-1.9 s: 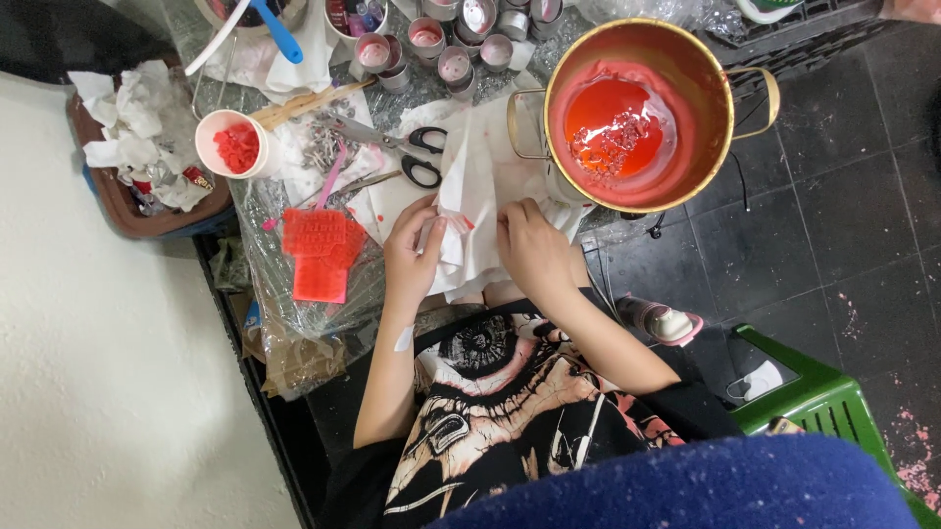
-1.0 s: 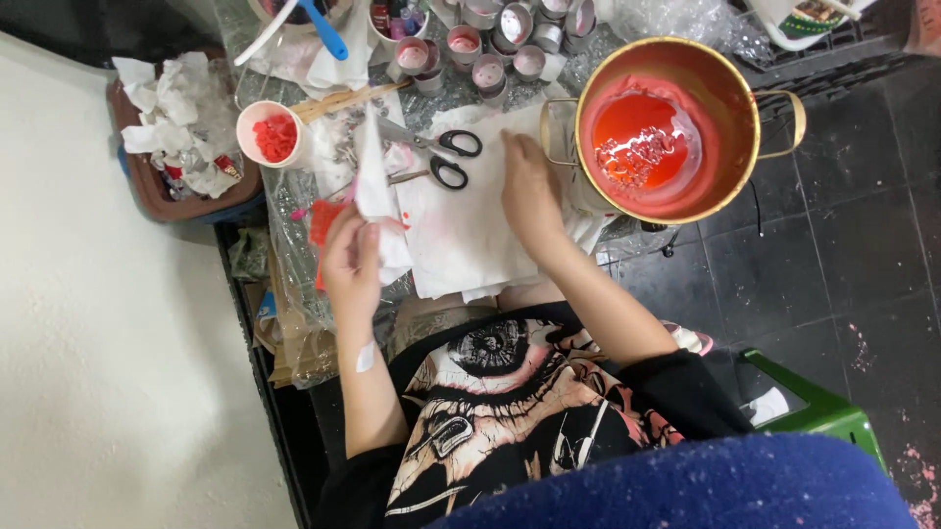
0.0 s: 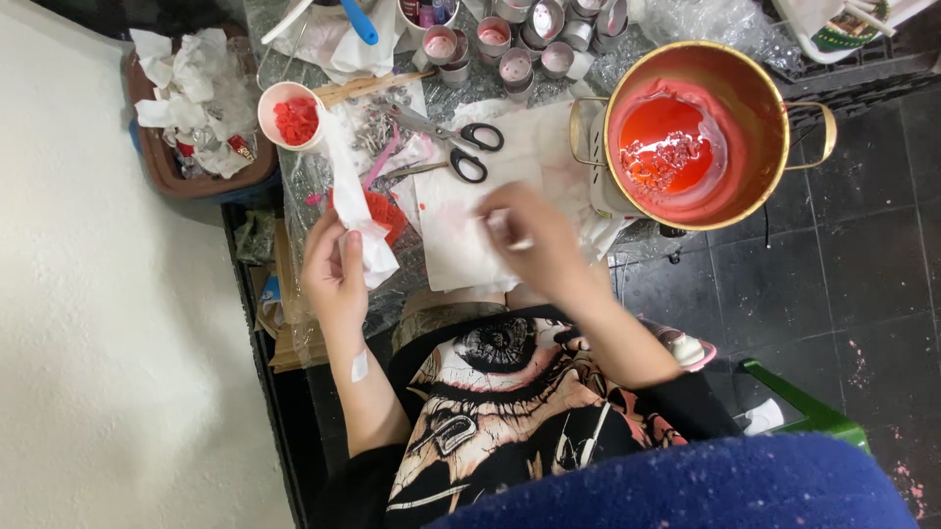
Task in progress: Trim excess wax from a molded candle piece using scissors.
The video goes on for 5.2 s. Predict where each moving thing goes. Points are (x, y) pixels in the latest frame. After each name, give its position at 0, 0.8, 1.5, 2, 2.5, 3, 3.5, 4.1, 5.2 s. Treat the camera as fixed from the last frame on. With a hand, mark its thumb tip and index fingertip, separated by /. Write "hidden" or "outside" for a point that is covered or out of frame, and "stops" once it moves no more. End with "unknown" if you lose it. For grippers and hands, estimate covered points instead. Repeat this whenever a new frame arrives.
white paper towel with red wax patch: (353, 203) (734, 91) (760, 77) (704, 76) (703, 78) (754, 73) (720, 182) (668, 191) (665, 184)
white paper towel with faint pink stains: (463, 228) (463, 228) (463, 228) (463, 228) (463, 228) (463, 228) (463, 228) (463, 228) (453, 165)
left hand: (353, 234)/(349, 218) (698, 147)/(703, 111) (688, 78)/(693, 39) (674, 90)/(698, 83) (681, 97)/(709, 88) (715, 164)/(734, 147) (501, 182)/(501, 144) (427, 201)/(402, 167) (419, 180)/(381, 145)
right hand: (488, 228)/(484, 211) (778, 117)/(790, 118) (839, 120)/(850, 117) (730, 158)/(864, 70) (741, 137)/(847, 80) (788, 191)/(805, 83) (792, 184)/(765, 141) (733, 184)/(707, 145) (731, 188)/(706, 147)

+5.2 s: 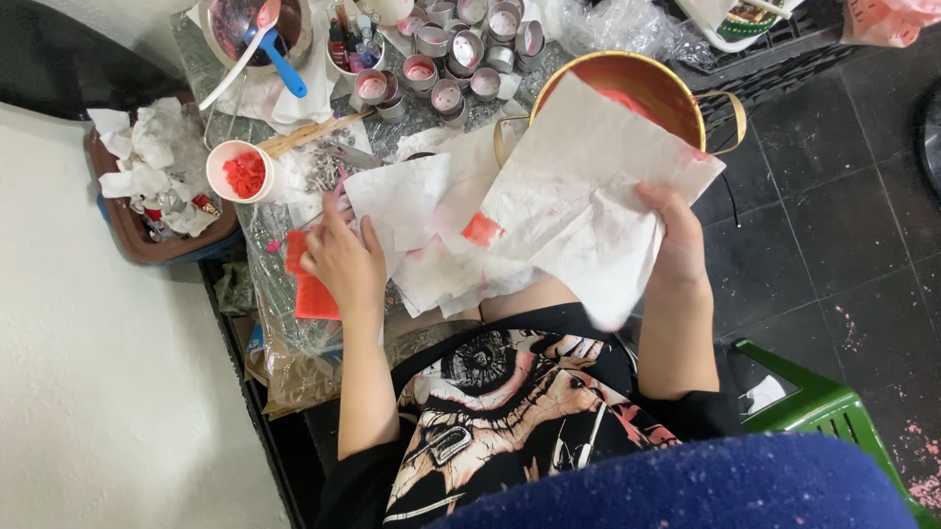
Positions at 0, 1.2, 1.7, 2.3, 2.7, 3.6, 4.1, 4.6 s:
white paper towel with red wax patch: (591, 194) (597, 220) (466, 223) (476, 216) (473, 225) (432, 245) (430, 249) (422, 251)
black-handled scissors: (360, 157) (360, 157) (360, 157) (360, 157) (360, 157) (360, 157) (360, 157) (387, 168)
white paper towel with faint pink stains: (397, 203) (417, 240) (383, 245) (393, 228) (396, 230) hidden hidden hidden
left hand: (368, 221)/(326, 194) (490, 277)/(489, 245) (485, 285)/(483, 251) (412, 263)/(394, 241) (401, 252)/(393, 236) (392, 251)/(386, 222) (491, 282)/(469, 232) (500, 310)/(481, 242)
right hand: (648, 190)/(624, 155) (656, 178)/(601, 135) (511, 216)/(482, 188) (526, 213)/(504, 192) (525, 215)/(501, 187) (472, 259)/(494, 206) (484, 232)/(477, 195) (426, 191)/(431, 163)

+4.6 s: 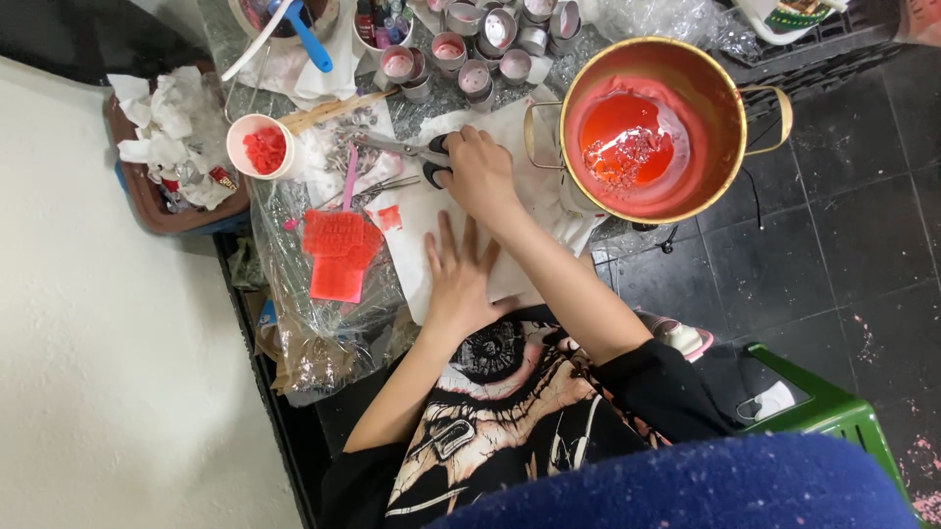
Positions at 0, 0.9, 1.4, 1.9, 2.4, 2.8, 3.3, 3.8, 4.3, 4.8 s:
white paper towel with red wax patch: (438, 238) (448, 195) (453, 211) (470, 221) stops
black-handled scissors: (415, 151) (503, 208) (484, 175) (477, 164) (474, 167) (484, 165) (483, 162) (488, 163) (455, 148) (466, 143)
left hand: (512, 303)/(497, 232) (485, 228)/(479, 188) (513, 268)/(488, 205) (487, 264)/(473, 220) (427, 159)/(424, 138) (432, 143)/(431, 140) (603, 143)/(615, 137) (616, 154)/(622, 146) (558, 119)/(516, 89) (535, 109)/(545, 106)
right hand: (444, 177)/(450, 149) (505, 240)/(522, 206) (494, 206)/(512, 183) (497, 189)/(499, 168) (483, 195)/(478, 179) (484, 198)/(480, 188) (482, 206)/(481, 183) (487, 202)/(487, 187) (484, 199)/(508, 164) (485, 206)/(505, 170)

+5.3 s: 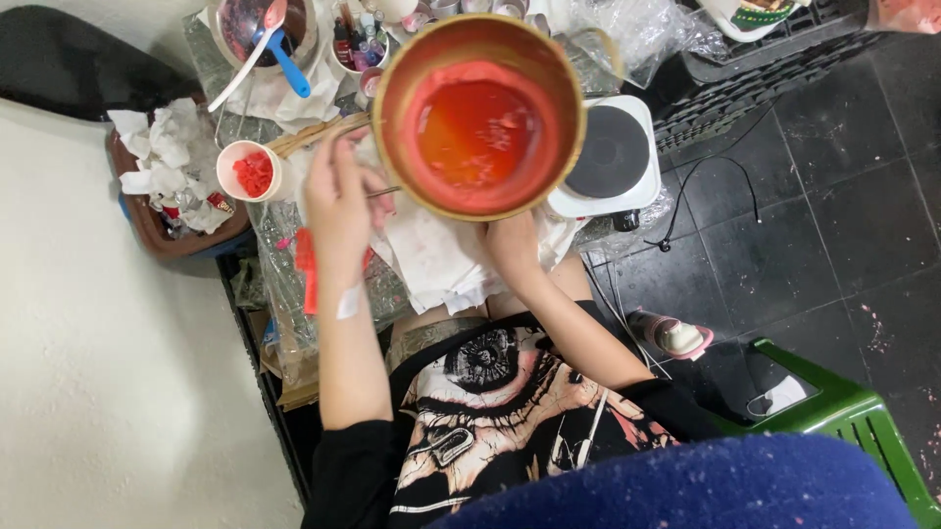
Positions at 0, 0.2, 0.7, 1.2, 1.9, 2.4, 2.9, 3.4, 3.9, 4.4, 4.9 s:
black-handled scissors: (461, 159) (474, 158) (512, 156) (560, 210) (524, 199) (505, 214) (488, 221) (512, 214) (533, 182) (555, 170) (563, 164)
gold two-handled pot: (479, 118) (395, 141) (391, 228) (430, 212) (441, 202) stops
textured red molded wax piece: (304, 250) (304, 250) (304, 250) (304, 250) (303, 259) (298, 272) (244, 265) (334, 222) (399, 239) (404, 214) (436, 203)
left hand: (348, 142)/(370, 130) (269, 191)/(297, 175) (293, 273)/(314, 256) (348, 258)/(361, 242) (310, 259)/(283, 256) (319, 257)/(300, 257) (293, 252)/(274, 244) (368, 208)/(364, 188) (414, 225)/(417, 219) (436, 241)/(428, 223) (437, 243)/(429, 227)
right hand: (480, 214)/(484, 195) (490, 205)/(495, 171) (511, 194)/(520, 158) (535, 260)/(550, 222) (578, 220)/(532, 202) (526, 215)/(491, 207) (483, 246)/(447, 208) (483, 240)/(479, 220) (485, 212)/(502, 188) (504, 192)/(521, 170) (518, 182)/(533, 160)

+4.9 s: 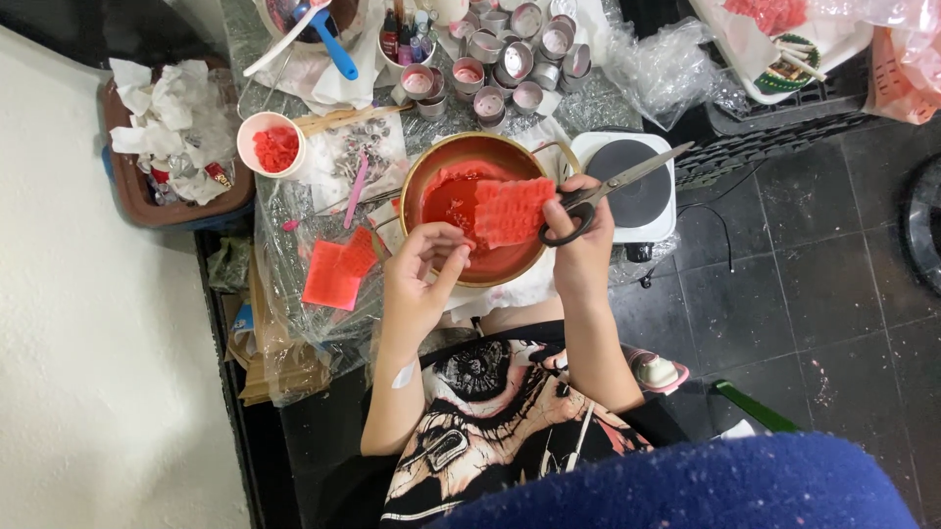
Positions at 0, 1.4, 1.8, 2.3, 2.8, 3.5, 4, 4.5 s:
black-handled scissors: (595, 194) (557, 240) (546, 247) (557, 234) (567, 210) (570, 211) (575, 205) (538, 235)
textured red molded wax piece: (513, 212) (453, 231) (455, 236) (458, 238) (456, 239) (470, 226) (477, 236) (435, 200)
left hand: (464, 251)/(459, 233) (475, 258)/(451, 227) (477, 262)/(458, 229) (475, 266)/(451, 233) (469, 259)/(442, 222) (291, 164)/(271, 163) (430, 225)/(451, 205) (416, 227)/(417, 198)
right hand: (550, 204)/(567, 186) (497, 260)/(522, 231) (493, 265)/(508, 242) (503, 263)/(525, 234) (519, 237)/(539, 210) (514, 237)/(536, 214) (525, 230)/(543, 206) (521, 264)/(512, 238)

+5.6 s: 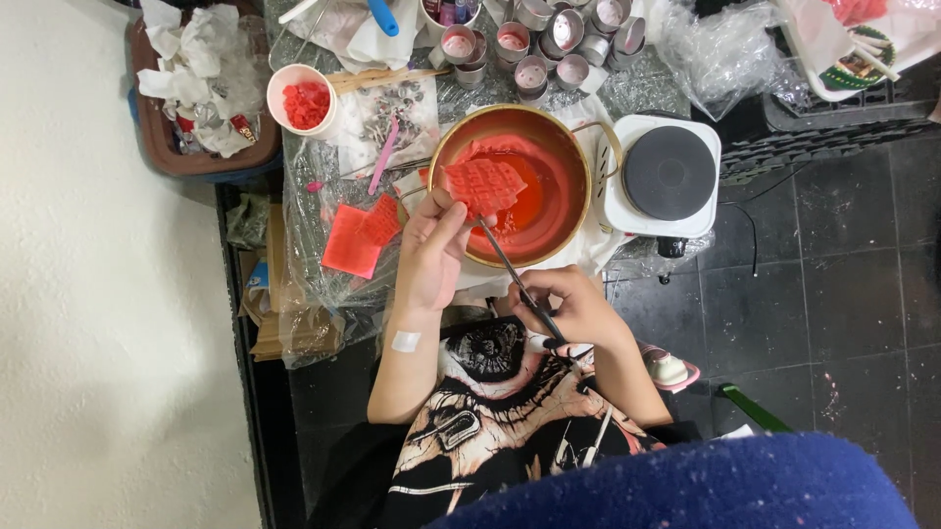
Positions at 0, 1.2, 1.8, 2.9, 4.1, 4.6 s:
black-handled scissors: (519, 282) (520, 286) (522, 285) (541, 290) (535, 281) (536, 281)
textured red molded wax piece: (484, 187) (493, 197) (491, 196) (497, 207) (491, 183) (499, 193)
left hand: (458, 208)/(460, 212) (466, 213)/(465, 218) (470, 215)/(464, 224) (486, 212)/(480, 224) (483, 193)/(474, 200) (484, 198)/(487, 199)
right hand: (517, 309)/(517, 304) (507, 314)/(513, 303) (513, 308)/(518, 302) (540, 314)/(541, 309) (531, 316)/(533, 306) (526, 308)/(530, 290)

